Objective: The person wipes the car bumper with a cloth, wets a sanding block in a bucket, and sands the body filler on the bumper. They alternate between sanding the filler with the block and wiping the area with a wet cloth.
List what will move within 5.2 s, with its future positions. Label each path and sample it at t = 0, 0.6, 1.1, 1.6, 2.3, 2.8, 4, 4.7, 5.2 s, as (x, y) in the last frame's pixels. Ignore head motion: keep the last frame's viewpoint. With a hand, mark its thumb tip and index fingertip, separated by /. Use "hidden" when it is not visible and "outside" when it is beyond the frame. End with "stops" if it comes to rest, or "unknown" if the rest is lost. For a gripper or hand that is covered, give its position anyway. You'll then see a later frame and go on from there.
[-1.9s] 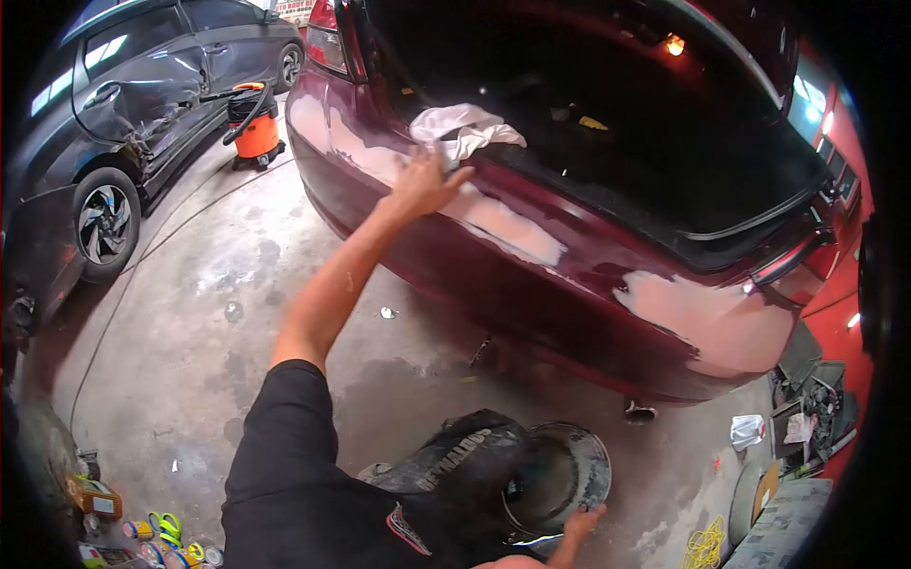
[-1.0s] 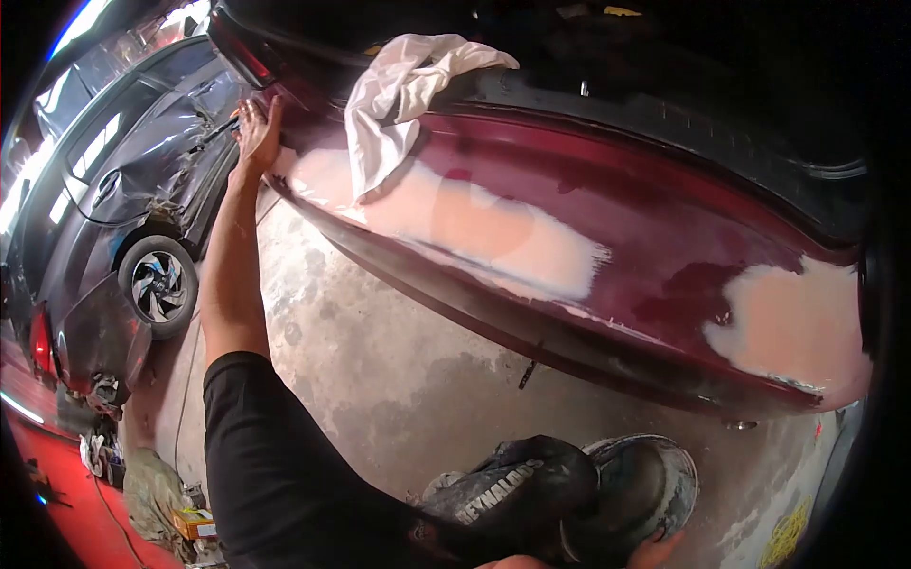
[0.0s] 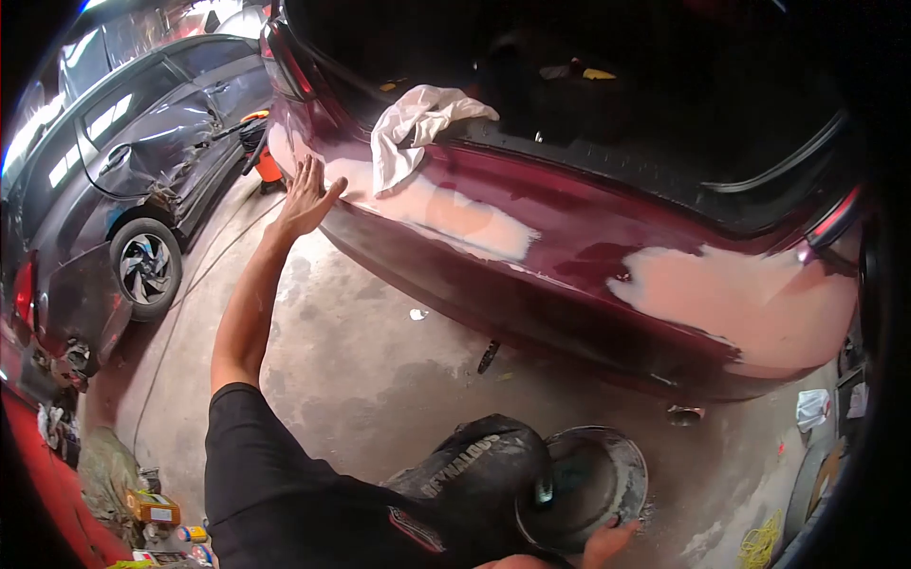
left hand: (343, 182)/(313, 159) (363, 222)/(338, 193) (572, 404)/(620, 346) unknown

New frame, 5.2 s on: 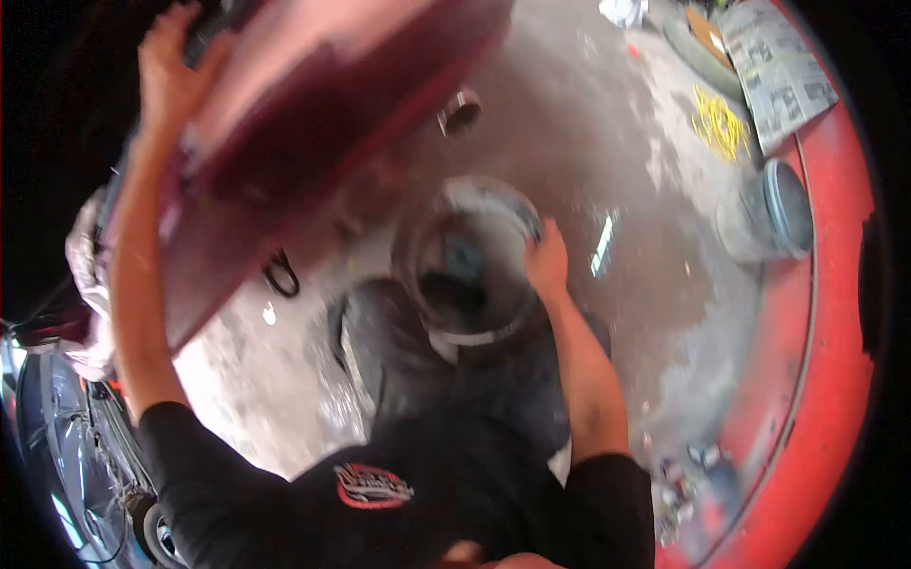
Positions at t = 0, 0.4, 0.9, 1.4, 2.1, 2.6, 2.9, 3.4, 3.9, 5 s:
left hand: (220, 34)/(199, 4) (194, 47)/(177, 27) (201, 42)/(189, 30) (220, 43)/(209, 31) unknown
right hand: (531, 239)/(543, 220) (535, 241)/(543, 223) (531, 245)/(542, 217) (478, 254)/(484, 239) unknown

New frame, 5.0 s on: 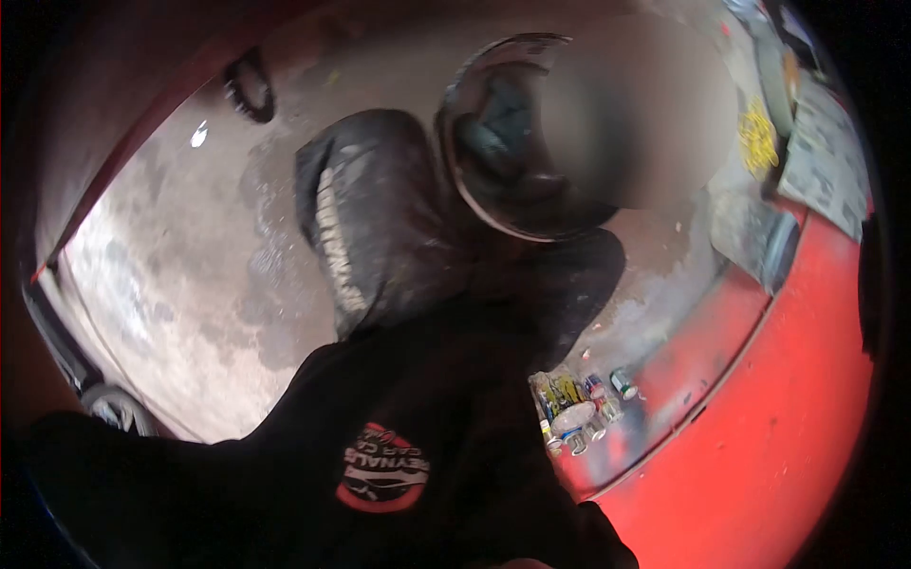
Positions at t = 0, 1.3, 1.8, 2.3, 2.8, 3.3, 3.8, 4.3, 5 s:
wooden sanding block: hidden (557, 140) (625, 152) (636, 151) (632, 148) (637, 164) (625, 164) (588, 160) (590, 170)
yellow-backed sandpaper sheet: hidden hidden hidden hidden hidden (482, 107) (526, 91) (553, 79) (574, 101)
yellow-backed sandpaper sheet: hidden hidden hidden hidden hidden hidden (545, 104) (589, 93) (621, 115)
small blue rag: (505, 107) (568, 116) hidden hidden hidden (648, 155) (640, 154) hidden hidden
right hand: (522, 396)/(519, 404) (557, 135)/(604, 100) (584, 162)/(650, 150) (599, 159)/(665, 154) (597, 157)/(661, 152) (604, 154)/(663, 164) (618, 163)/(660, 159) (586, 154)/(627, 131) (624, 145)/(613, 130)

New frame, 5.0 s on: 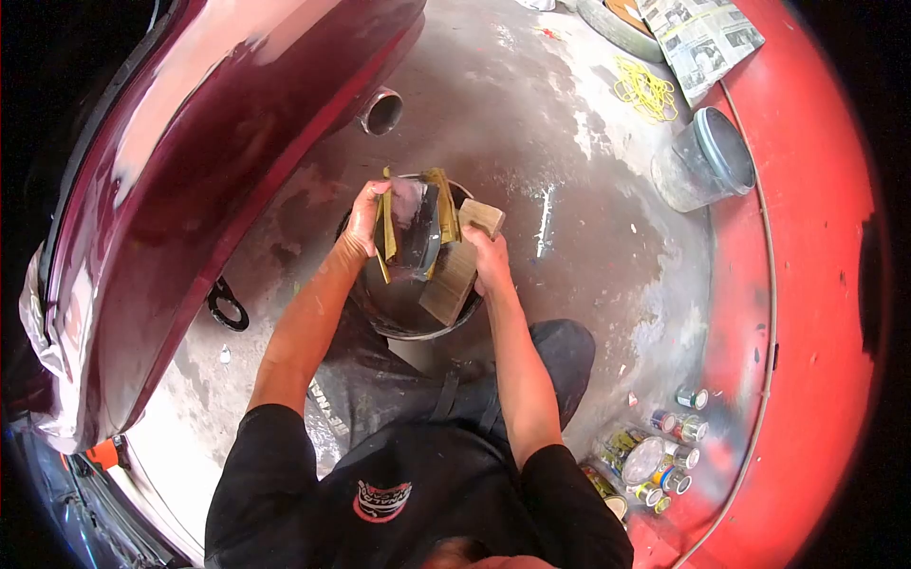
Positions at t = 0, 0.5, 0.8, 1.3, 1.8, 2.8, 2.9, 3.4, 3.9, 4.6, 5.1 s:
yellow-backed sandpaper sheet: (407, 228) (396, 217) (401, 216) (411, 219) (406, 225) (425, 238) (421, 220) (423, 199) (446, 216) (450, 210) (388, 173)
yellow-backed sandpaper sheet: (446, 208) (435, 193) (449, 187) (485, 198) (483, 203) (451, 195) (454, 203) hidden hidden hidden hidden
left hand: (387, 180)/(408, 189) (373, 173)/(405, 176) (383, 176)/(420, 178) (402, 162)/(434, 181) (390, 166)/(435, 176) (447, 195)/(446, 196) (446, 194)/(438, 190) (427, 197)/(431, 182) (427, 182)/(440, 179) (431, 183)/(436, 177) (392, 166)/(384, 163)
right hand: (463, 226)/(463, 219) (446, 216)/(457, 212) (485, 197)/(454, 196) (481, 199)/(481, 195) (490, 209)/(491, 188) (458, 204)/(459, 199) (478, 201)/(469, 199) (434, 215)/(437, 204) (449, 213)/(463, 190) (475, 187)/(474, 192) (414, 264)/(418, 267)

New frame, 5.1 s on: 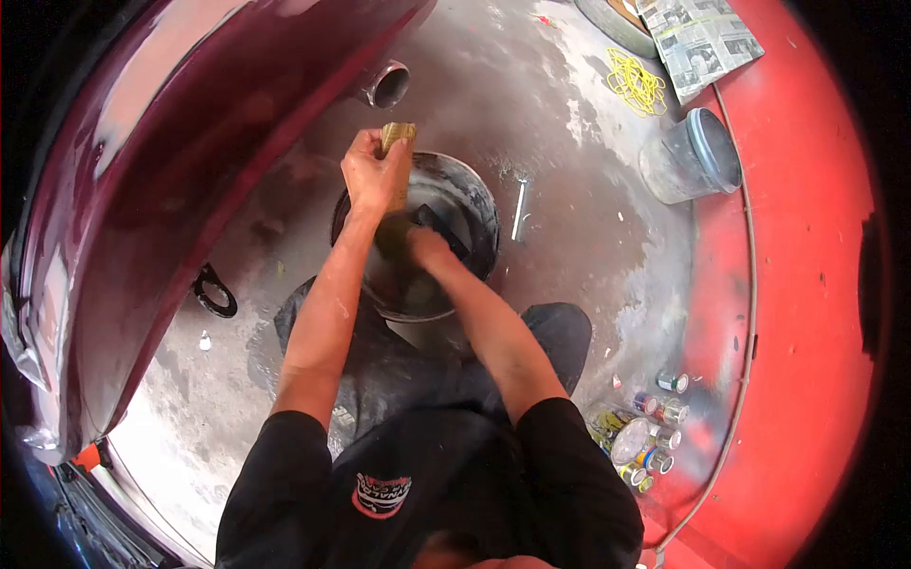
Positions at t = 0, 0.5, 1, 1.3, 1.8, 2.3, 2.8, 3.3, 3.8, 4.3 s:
wooden sanding block: hidden hidden (477, 226) (478, 238) (447, 199) (451, 205) (453, 217) (460, 250) (500, 239) (486, 236)
yellow-backed sandpaper sheet: (397, 148) (393, 172) (409, 151) (385, 157) (415, 191) (432, 188) (453, 190) (482, 204) (503, 216) (484, 212)
left hand: (402, 141)/(392, 138) (382, 142)/(384, 136) (368, 130)/(376, 106) (356, 132)/(363, 106) (408, 135)/(432, 126) (429, 151)/(445, 138) (454, 160)/(451, 135) (494, 196)/(473, 174) (424, 266)/(419, 264) (421, 227)/(429, 186)
right hand: (410, 244)/(412, 247) (389, 248)/(407, 227) (511, 229)/(468, 219) (518, 243)/(463, 233) (441, 239)/(460, 183) (446, 234)/(459, 186) (452, 244)/(465, 191) (475, 221)/(486, 205) (541, 219)/(485, 204) (517, 204)/(465, 200)

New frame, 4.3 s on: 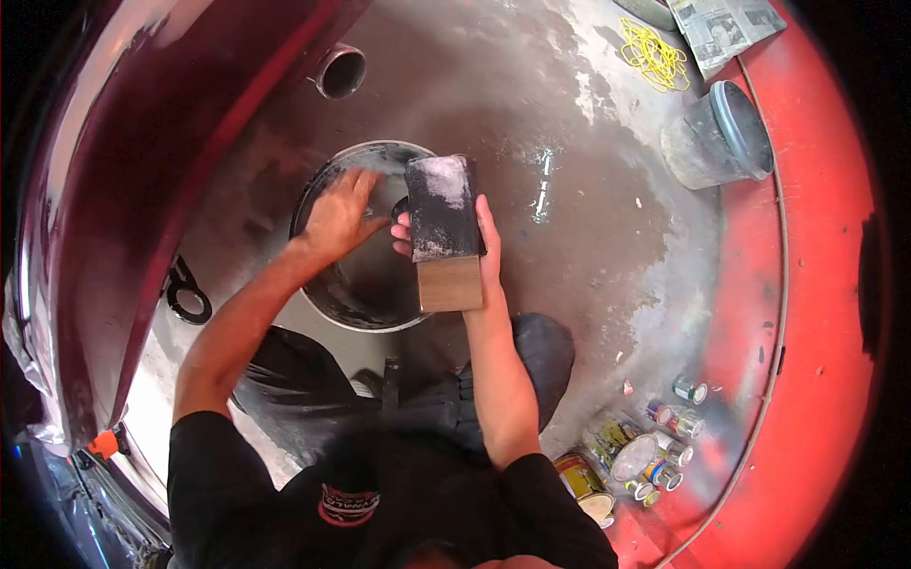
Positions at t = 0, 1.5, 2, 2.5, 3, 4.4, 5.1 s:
wooden sanding block: (446, 236) (418, 216) (408, 229) (404, 236) (422, 222) (402, 235) (461, 231)
yellow-backed sandpaper sheet: (443, 208) (370, 195) (370, 201) (381, 210) (395, 216) (375, 226) (462, 203)
left hand: (381, 225)/(387, 179) (375, 207)/(400, 200) (352, 197)/(392, 191) (373, 214)/(394, 200) (382, 206)/(406, 202) (356, 189)/(409, 182) (392, 287)/(383, 277)
right hand: (483, 196)/(420, 194) (391, 243)/(432, 187) (377, 245)/(427, 185) (401, 239)/(435, 193) (400, 232)/(439, 192) (391, 231)/(415, 187) (493, 190)/(444, 194)

